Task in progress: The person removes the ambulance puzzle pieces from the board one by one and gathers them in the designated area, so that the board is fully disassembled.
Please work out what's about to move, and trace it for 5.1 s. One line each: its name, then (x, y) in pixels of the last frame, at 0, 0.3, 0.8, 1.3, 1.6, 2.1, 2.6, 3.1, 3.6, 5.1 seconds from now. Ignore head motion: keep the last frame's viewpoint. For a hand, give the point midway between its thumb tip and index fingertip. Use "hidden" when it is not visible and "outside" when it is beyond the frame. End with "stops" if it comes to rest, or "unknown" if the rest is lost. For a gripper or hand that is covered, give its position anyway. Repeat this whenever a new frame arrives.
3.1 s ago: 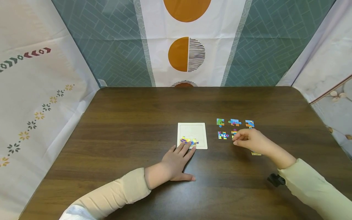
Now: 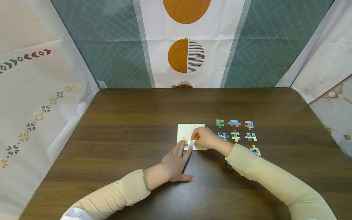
yellow puzzle piece with blue wheel and two side tabs: (191, 143) (191, 143) (193, 144) (204, 137) (216, 140) (234, 146) (241, 151) stops
right hand: (193, 142) (193, 142) (195, 142) (206, 137) (218, 139) (234, 145) (241, 150) (242, 152) (236, 146) (187, 139)

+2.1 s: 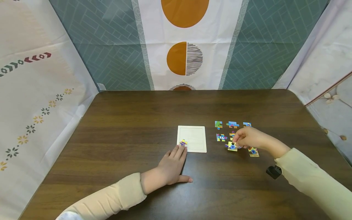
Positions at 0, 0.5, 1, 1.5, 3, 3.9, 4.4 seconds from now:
yellow puzzle piece with blue wheel and two side tabs: (233, 147) (239, 152) stops
right hand: (233, 145) (240, 151) (240, 152) (235, 147) (186, 140) stops

